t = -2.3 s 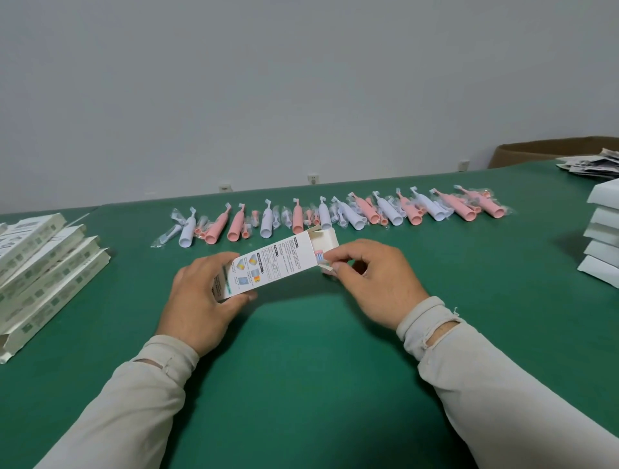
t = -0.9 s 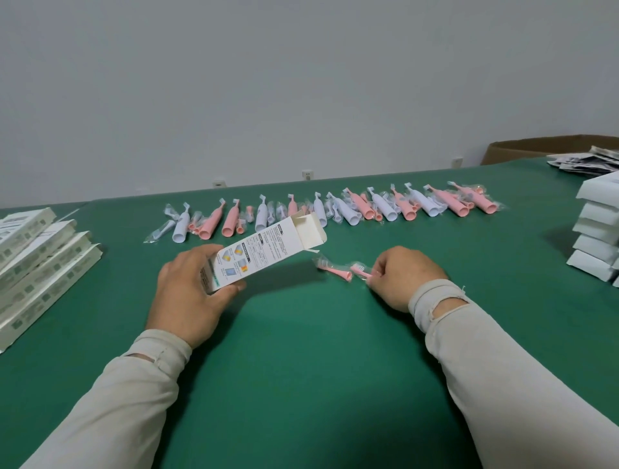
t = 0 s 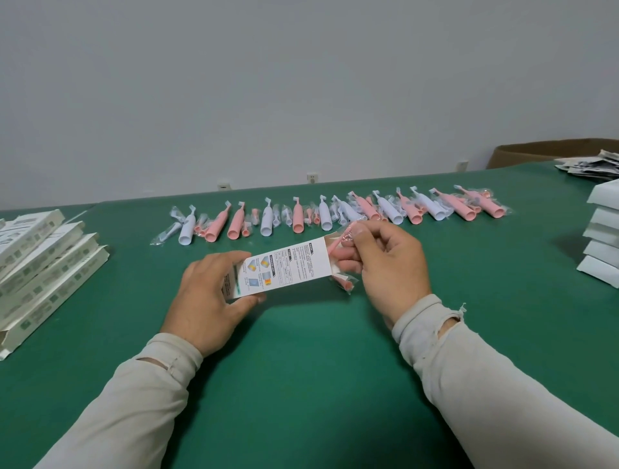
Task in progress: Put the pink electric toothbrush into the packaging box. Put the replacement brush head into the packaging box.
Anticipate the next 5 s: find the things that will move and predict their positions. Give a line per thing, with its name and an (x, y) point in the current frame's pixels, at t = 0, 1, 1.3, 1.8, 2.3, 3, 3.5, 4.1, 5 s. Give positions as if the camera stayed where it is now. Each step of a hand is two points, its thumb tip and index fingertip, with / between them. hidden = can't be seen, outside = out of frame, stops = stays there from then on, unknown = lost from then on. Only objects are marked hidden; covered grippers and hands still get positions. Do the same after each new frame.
white toothbrush packaging box: (282, 268) (263, 251) (268, 255) (275, 258) (272, 257) (287, 270) (287, 266) (280, 264) (278, 261)
wrapped pink replacement brush head: (343, 281) (343, 281) (332, 271) (361, 278) (350, 240) (339, 247) hidden hidden hidden
left hand: (258, 297)/(249, 256) (239, 283)/(225, 251) (245, 284)/(230, 253) (251, 289)/(238, 254) (251, 288)/(239, 255) (263, 299)/(254, 257) (262, 297)/(253, 258) (262, 295)/(253, 258) (260, 291)/(250, 255)
right hand: (355, 227)/(345, 232) (372, 250)/(366, 248) (335, 269)/(340, 279) (363, 281)/(364, 279) (362, 232)/(360, 215) (340, 239)/(347, 242) (348, 264)/(338, 212) (329, 248)/(323, 234) (333, 241)/(335, 230)

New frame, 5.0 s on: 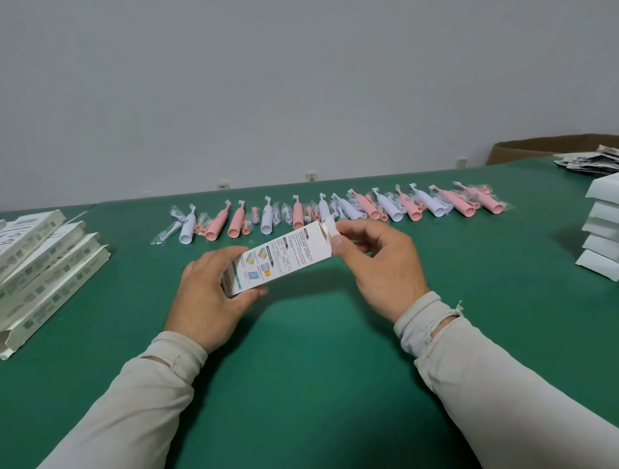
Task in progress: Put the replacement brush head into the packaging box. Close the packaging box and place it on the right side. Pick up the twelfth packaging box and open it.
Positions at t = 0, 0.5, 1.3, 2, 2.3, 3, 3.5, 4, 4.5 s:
white toothbrush packaging box: (280, 257) (278, 257) (333, 235) outside outside outside stops
white toothbrush packaging box: (26, 236) (26, 236) (26, 236) (26, 236) (26, 236) (26, 236) (26, 236) (28, 246) (323, 221)
left hand: (261, 289)/(251, 252) (263, 288)/(250, 249) (309, 278)/(292, 249) (360, 294)/(365, 284) (361, 293)/(367, 283) (313, 270)/(318, 265) (138, 273)/(129, 253) outside (261, 264)/(270, 246)
right hand: (334, 237)/(335, 226) (331, 239)/(326, 237) (315, 291)/(291, 260) outside (607, 176)/outside (331, 249)/(335, 239) (257, 293)/(256, 297) (257, 294)/(255, 300) (294, 227)/(278, 234)

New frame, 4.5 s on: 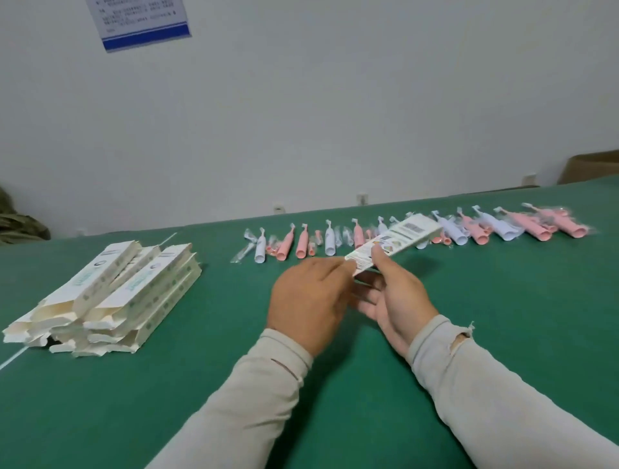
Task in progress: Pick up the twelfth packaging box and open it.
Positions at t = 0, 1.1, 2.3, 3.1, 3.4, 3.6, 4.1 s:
white toothbrush packaging box: (389, 244) (274, 275) (285, 275) (344, 271) (341, 274) (347, 266) (386, 240)
left hand: (342, 282)/(349, 267) (273, 250)/(307, 261) (304, 251)/(323, 264) (327, 303)/(313, 278) (342, 301)/(318, 282) (343, 299)/(331, 269) (383, 265)/(363, 251)
right hand: (369, 250)/(353, 256) (323, 296)/(332, 290) (330, 291)/(324, 287) (399, 248)/(395, 246) (398, 254)/(395, 250) (419, 247)/(414, 248) (569, 205)/(583, 194)

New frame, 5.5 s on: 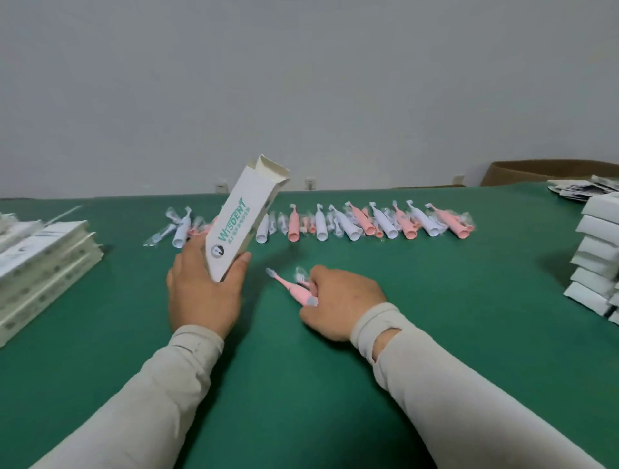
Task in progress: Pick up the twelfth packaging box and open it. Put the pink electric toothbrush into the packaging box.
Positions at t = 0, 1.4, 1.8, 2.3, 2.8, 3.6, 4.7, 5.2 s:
white toothbrush packaging box: (242, 219) (265, 264) (271, 268) (267, 266) (271, 266) (262, 259) (285, 273) (248, 251)
pink electric toothbrush: (301, 293) (380, 237) (364, 246) (319, 257) (320, 262) hidden hidden hidden
left hand: (246, 257)/(217, 239) (239, 293)/(228, 254) (249, 296)/(244, 258) (240, 294)/(232, 257) (244, 295)/(239, 258) (237, 291)/(227, 257) (250, 297)/(250, 257) (223, 281)/(208, 250)
right hand: (303, 307)/(318, 295) (364, 232)/(374, 232) (353, 238)/(358, 240) (357, 250)/(354, 237) (342, 261)/(329, 248) (351, 310)/(360, 312) (328, 275)/(326, 252) (299, 289)/(302, 276)

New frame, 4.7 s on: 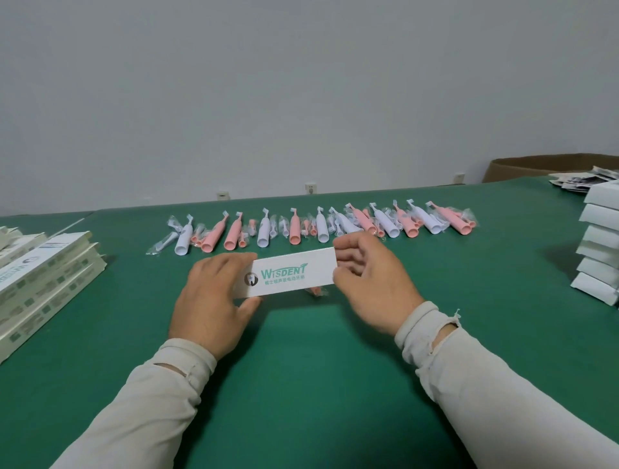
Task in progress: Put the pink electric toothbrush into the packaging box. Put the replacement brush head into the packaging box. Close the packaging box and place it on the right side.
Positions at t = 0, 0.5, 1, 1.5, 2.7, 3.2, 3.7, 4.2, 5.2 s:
white toothbrush packaging box: (288, 273) (250, 253) (268, 262) (286, 274) (286, 274) (286, 270) (306, 257) (385, 256) outside
wrapped pink replacement brush head: (315, 291) (315, 291) (360, 267) (350, 249) hidden hidden hidden hidden hidden
left hand: (255, 298)/(252, 259) (227, 283)/(212, 254) (237, 294)/(229, 260) (254, 299)/(250, 261) (261, 302)/(254, 264) (258, 299)/(250, 261) (274, 306)/(273, 255) (349, 301)/(337, 250) (350, 311)/(357, 306)
right hand: (331, 272)/(328, 249) (302, 289)/(306, 276) (352, 278)/(341, 260) (346, 247)/(348, 239) (338, 266)/(327, 254) (334, 258)/(335, 252) (340, 250)/(350, 229) (347, 283)/(333, 272) outside

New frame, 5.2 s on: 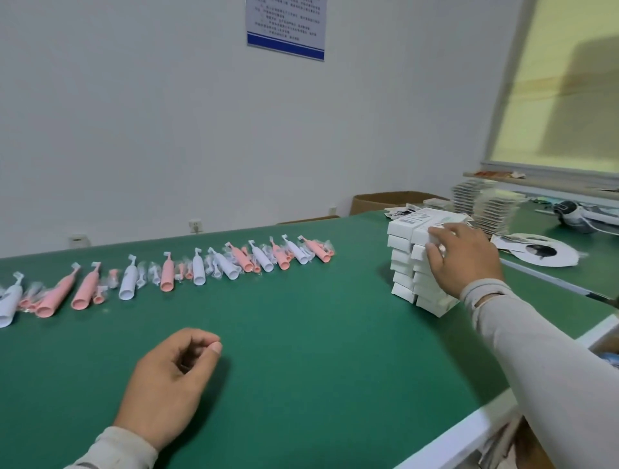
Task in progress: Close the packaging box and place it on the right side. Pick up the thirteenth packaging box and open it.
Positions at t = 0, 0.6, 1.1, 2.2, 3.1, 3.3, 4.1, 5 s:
white toothbrush packaging box: outside outside outside (139, 297) (75, 343) (37, 350) (40, 347) (44, 355)
left hand: (218, 350)/(222, 344) (119, 344)/(120, 347) outside (126, 310)/(155, 310) (75, 315)/(110, 319) (40, 315)/(73, 335) (44, 315)/(83, 328) (27, 319)/(73, 325)
right hand: (432, 242)/(434, 227) (139, 333)/(124, 322) (78, 389)/(67, 391) (169, 319)/(151, 328) (107, 369)/(115, 380) (82, 398)/(116, 375) (100, 386)/(119, 381) (107, 377)/(98, 373)

